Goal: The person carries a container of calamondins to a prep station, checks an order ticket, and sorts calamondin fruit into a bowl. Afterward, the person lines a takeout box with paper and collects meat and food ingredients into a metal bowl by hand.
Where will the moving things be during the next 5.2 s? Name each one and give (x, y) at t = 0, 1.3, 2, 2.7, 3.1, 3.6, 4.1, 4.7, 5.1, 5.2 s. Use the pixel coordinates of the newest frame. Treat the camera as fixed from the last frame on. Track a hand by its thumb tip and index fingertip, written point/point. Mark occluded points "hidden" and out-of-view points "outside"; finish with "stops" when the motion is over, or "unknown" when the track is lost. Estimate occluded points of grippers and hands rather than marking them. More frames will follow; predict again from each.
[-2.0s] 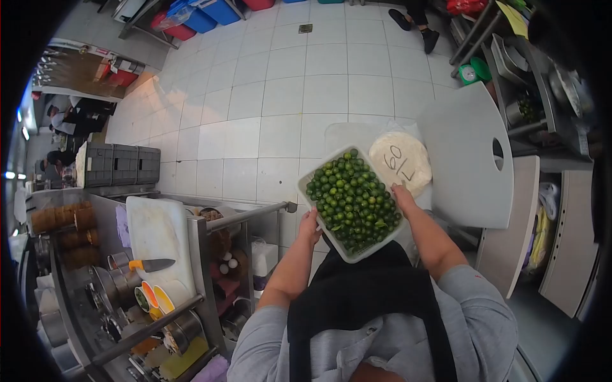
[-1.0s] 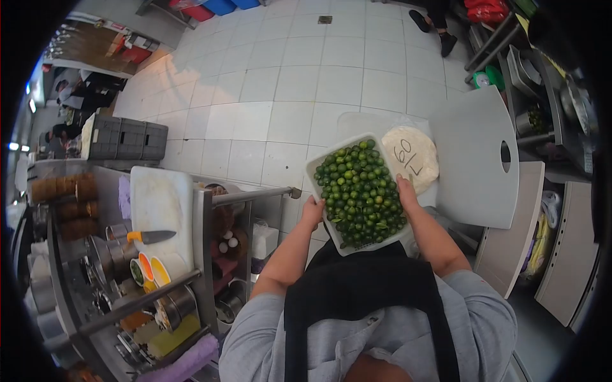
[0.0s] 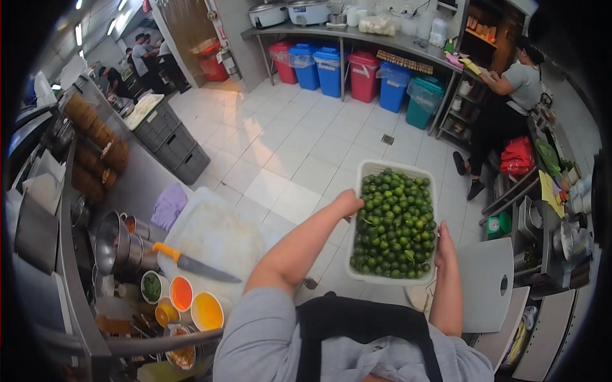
white plastic container of calamondins: (393, 223) (321, 148) (318, 150) (325, 145) (315, 151) (330, 140) hidden hidden hidden hidden
left hand: (361, 199)/(356, 196) (283, 154)/(279, 162) (281, 159)/(279, 169) (284, 171)/(282, 178) (273, 169)/(266, 179) (339, 151)/(327, 153) (403, 170)/(398, 167) (489, 186)/(484, 186) (520, 194)/(520, 193) (523, 196)/(523, 195)
right hand: (444, 220)/(428, 222) (352, 114)/(344, 125) (339, 117)/(330, 128) (324, 111)/(318, 127) (319, 114)/(311, 128) (418, 191)/(419, 196) (454, 228)/(453, 231) (492, 245)/(491, 249) (531, 219)/(530, 220) (539, 214)/(538, 215)

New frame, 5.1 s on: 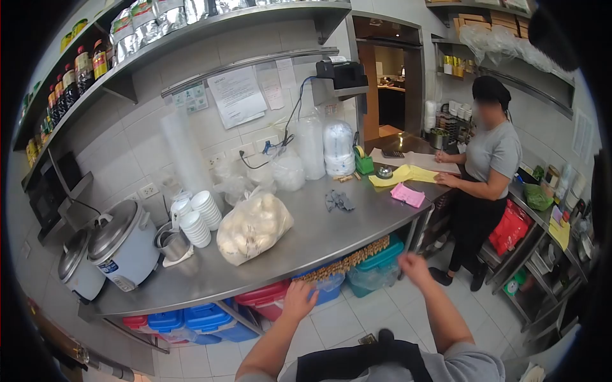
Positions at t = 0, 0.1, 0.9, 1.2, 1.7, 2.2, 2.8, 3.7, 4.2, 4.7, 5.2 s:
white paper order ticket: hidden hidden (332, 60) (349, 38) (430, 203) (481, 233) (512, 207) hidden hidden (511, 318) (517, 361)
white paper order ticket: hidden hidden (338, 59) (360, 39) (445, 217) (498, 237) (523, 213) hidden hidden hidden hidden
left hand: (316, 291)/(312, 288) (323, 272)/(319, 270) (318, 235)/(316, 244) (318, 234)/(315, 244) (430, 221)/(421, 211) (475, 231)/(472, 228) (510, 203)/(507, 202) unknown
right hand: (400, 260)/(401, 261) (398, 223)/(397, 224) (341, 55)/(346, 51) (362, 40)/(366, 35) (450, 213)/(440, 200) (505, 229)/(499, 221) (525, 207)/(523, 205) unknown

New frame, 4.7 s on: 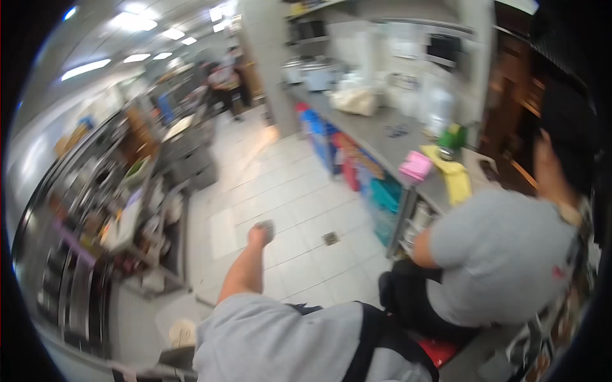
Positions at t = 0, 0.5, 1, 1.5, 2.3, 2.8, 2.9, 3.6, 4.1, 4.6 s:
white paper order ticket: (267, 230) (224, 238) (212, 207) (202, 168) (204, 123) (189, 112) (186, 110) (190, 107) (197, 104) (214, 102)
left hand: (264, 229)/(261, 225) (223, 237)/(223, 235) (221, 216)/(225, 214) (203, 182)/(205, 184) (193, 151)/(192, 155) (191, 139)/(191, 142) (190, 139)/(190, 141) (187, 125)/(187, 126) (197, 105)/(197, 106) (200, 98)/(200, 99)
right hand: (480, 245)/(489, 223) (377, 245)/(383, 233) (231, 216)/(236, 213) (217, 174)/(217, 174) (213, 129)/(214, 128) (195, 117)/(195, 118) (191, 113)/(192, 113) (195, 109)/(196, 109) (203, 109)/(203, 109) (219, 107)/(219, 107)

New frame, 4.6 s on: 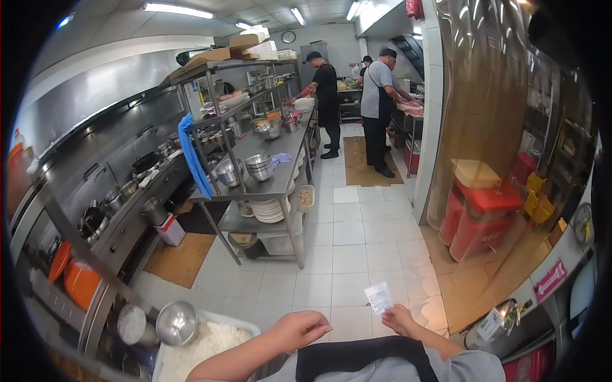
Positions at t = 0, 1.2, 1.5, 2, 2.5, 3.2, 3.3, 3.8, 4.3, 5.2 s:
white paper order ticket: (380, 298) (308, 123) (283, 104) (269, 85) (257, 70) hidden hidden hidden hidden hidden
left hand: (329, 327)/(325, 325) (282, 269)/(283, 274) (282, 264)/(281, 265) unknown
right hand: (386, 307)/(387, 304) (313, 132)/(314, 133) (287, 110)/(287, 110) unknown

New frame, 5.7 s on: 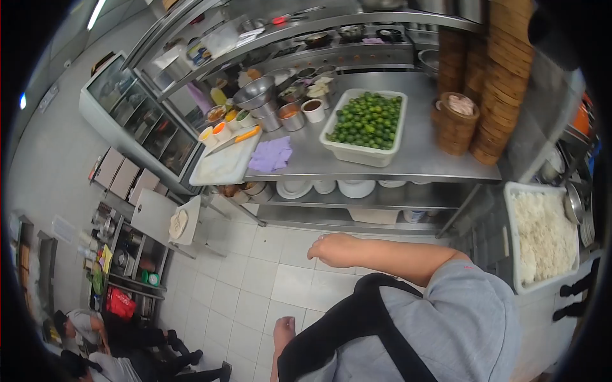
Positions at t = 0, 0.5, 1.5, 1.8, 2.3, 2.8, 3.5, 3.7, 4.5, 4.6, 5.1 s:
white plastic container of calamondins: (365, 123) (365, 123) (368, 121) (368, 121) (356, 123) (344, 129) (326, 146) (325, 146) (325, 144) (326, 145) (323, 131)
empty stainless steel bowl: (429, 60) (429, 60) (429, 60) (429, 60) (429, 60) (429, 60) (429, 60) (430, 55) (408, 65) (400, 68) (373, 88)
left hand: (293, 318)/(291, 318) (260, 262)/(259, 262) (277, 162)/(276, 152) (299, 157)/(302, 152) (303, 137)/(305, 136) (295, 139)/(292, 141) (279, 141)/(274, 142) (277, 141)/(271, 144) (277, 141)/(273, 142) (278, 142)/(273, 144) (290, 113)/(286, 106)
right hand: (323, 254)/(312, 256) (263, 153)/(261, 143) (325, 142)/(325, 135) (321, 139)/(322, 136) (296, 130)/(298, 130) (286, 132)/(285, 131) (397, 79)/(402, 72) (421, 70)/(424, 67) (397, 77)/(400, 75) (392, 84)/(396, 83) (363, 102)/(366, 101)

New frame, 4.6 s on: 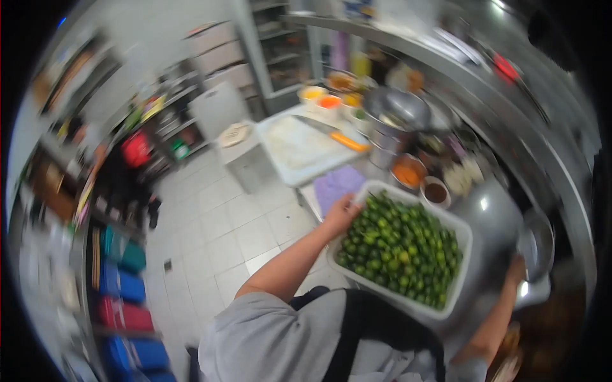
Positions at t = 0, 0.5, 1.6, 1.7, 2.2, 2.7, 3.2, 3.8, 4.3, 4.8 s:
empty stainless steel bowl: (535, 245) (496, 268) stops
small green calamondin: hidden hidden (446, 219) (433, 207) hidden hidden hidden hidden hidden hidden
small green calamondin: hidden hidden hidden hidden (436, 226) (444, 212) hidden hidden hidden hidden
left hand: (359, 204)/(355, 195) (399, 205)/(405, 192) (446, 225)/(450, 215) (441, 214)/(446, 208) (435, 233)/(444, 221) (447, 211)/(449, 209) (442, 216)/(445, 209) (443, 228)/(450, 219) (443, 199)/(445, 194) (443, 218)/(445, 215)
right hand: (514, 252)/(518, 253) (471, 279)/(475, 278) (459, 229)/(455, 227) (454, 234)/(453, 231) (442, 230)/(443, 230) (459, 233)/(460, 231) (441, 237)/(446, 232) (451, 228)/(453, 226) (443, 232)/(445, 224) (442, 227)/(450, 218)

